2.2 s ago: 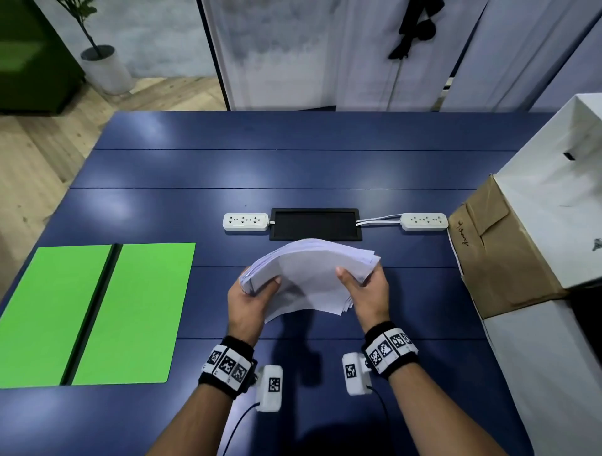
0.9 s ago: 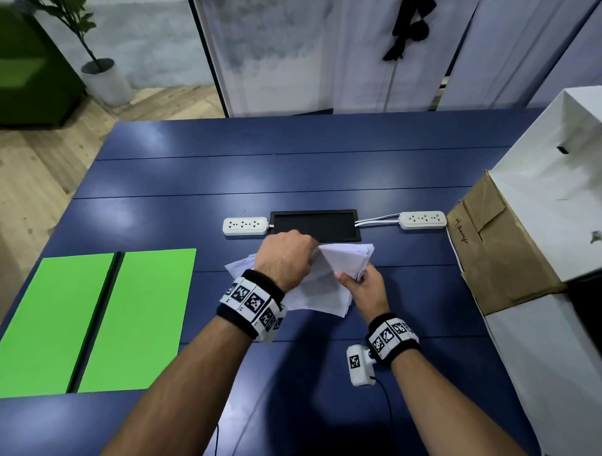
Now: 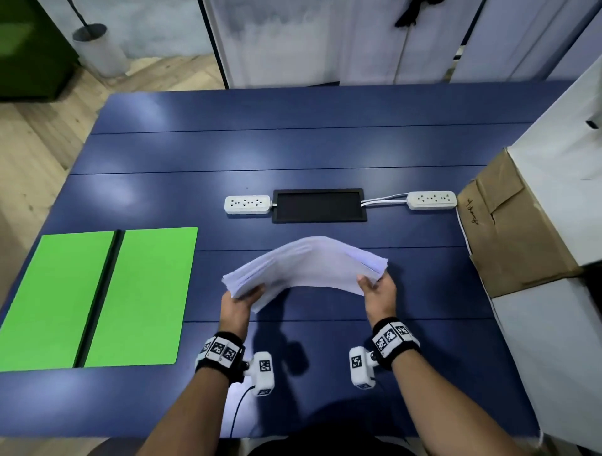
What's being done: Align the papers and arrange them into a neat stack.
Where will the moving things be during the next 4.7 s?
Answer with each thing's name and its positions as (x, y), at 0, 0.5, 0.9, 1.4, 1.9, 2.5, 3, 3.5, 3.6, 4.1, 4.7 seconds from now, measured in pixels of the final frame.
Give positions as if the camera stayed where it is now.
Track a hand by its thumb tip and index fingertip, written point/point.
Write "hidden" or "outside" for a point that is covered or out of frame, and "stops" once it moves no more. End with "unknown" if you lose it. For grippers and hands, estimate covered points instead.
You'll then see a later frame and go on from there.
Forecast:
stack of white papers: (308, 265) (314, 265) (314, 267) (319, 259) (314, 267) (316, 264) (314, 263) (315, 260) stops
left hand: (264, 291)/(263, 278) (268, 294)/(260, 280) (265, 287)/(255, 274) (265, 283)/(256, 267) (264, 288)/(260, 277) (264, 284)/(256, 272) (254, 271)/(254, 268) (248, 266)/(253, 266) (248, 265)/(253, 266) (252, 264)/(255, 266) (260, 274)/(256, 269)
right hand: (358, 277)/(361, 262) (358, 281)/(363, 260) (362, 276)/(367, 254) (357, 273)/(361, 257) (358, 281)/(362, 263) (355, 264)/(366, 248) (372, 243)/(374, 243) (374, 238)/(370, 251) (377, 235)/(370, 250) (376, 241)/(372, 255) (364, 266)/(365, 263)

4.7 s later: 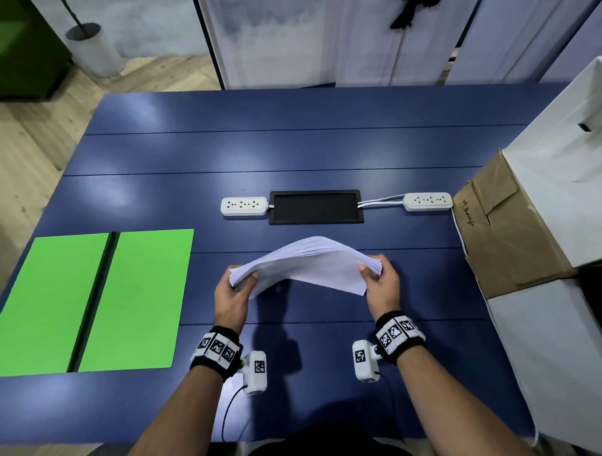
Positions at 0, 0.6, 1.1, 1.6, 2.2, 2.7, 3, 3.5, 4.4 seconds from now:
left hand: (257, 276)/(253, 272) (266, 295)/(261, 283) (267, 296)/(263, 286) (270, 269)/(267, 255) (310, 255)/(312, 251) (276, 268)/(275, 258) (279, 286)/(272, 269) (280, 281)/(266, 261) (286, 290)/(280, 274)
right hand: (361, 268)/(362, 265) (357, 283)/(358, 270) (356, 283)/(357, 271) (358, 280)/(360, 283) (362, 275)/(368, 261) (333, 260)/(339, 249) (321, 268)/(335, 252) (331, 271)/(340, 252) (331, 275)/(340, 261)

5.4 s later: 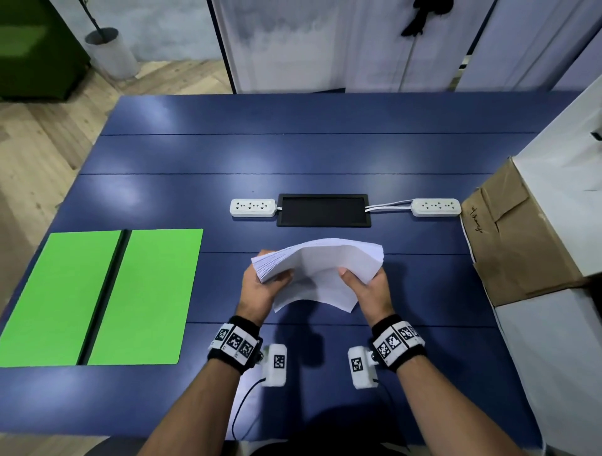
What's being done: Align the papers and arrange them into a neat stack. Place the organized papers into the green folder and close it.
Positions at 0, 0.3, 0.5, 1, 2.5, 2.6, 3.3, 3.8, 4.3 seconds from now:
stack of white papers: (318, 272) (318, 268) (314, 273) (287, 292) (361, 316) (364, 319) (325, 317) (330, 317) (330, 317)
green folder: (104, 296) (104, 296) (104, 296) (104, 296) (244, 314) (246, 315) (283, 321) (285, 321) (288, 323)
left hand: (293, 275)/(286, 263) (295, 271)/(291, 258) (289, 270)/(286, 260) (265, 274)/(262, 271) (219, 335)/(202, 304) (227, 344)/(211, 309) (266, 349)/(248, 314) (223, 349)/(189, 346) (212, 338)/(201, 341)
right hand: (342, 272)/(349, 258) (340, 267)/(345, 258) (337, 271)/(345, 258) (317, 310)/(316, 296) (383, 326)/(386, 314) (386, 329)/(389, 315) (344, 325)/(346, 317) (369, 324)/(377, 318) (374, 326)/(374, 324)

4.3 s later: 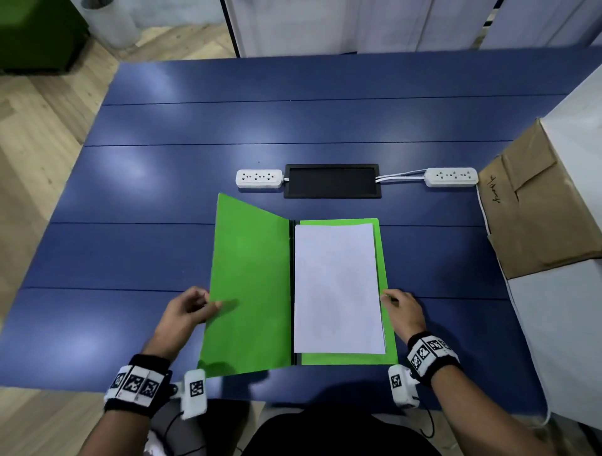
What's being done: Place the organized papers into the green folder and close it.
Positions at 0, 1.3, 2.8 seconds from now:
green folder: (295, 292) (336, 289) (157, 247)
left hand: (221, 305)/(210, 308) (312, 306)/(288, 299) (185, 276)/(189, 259)
right hand: (382, 297)/(382, 295) (375, 313)/(377, 299) (344, 307)/(339, 283)

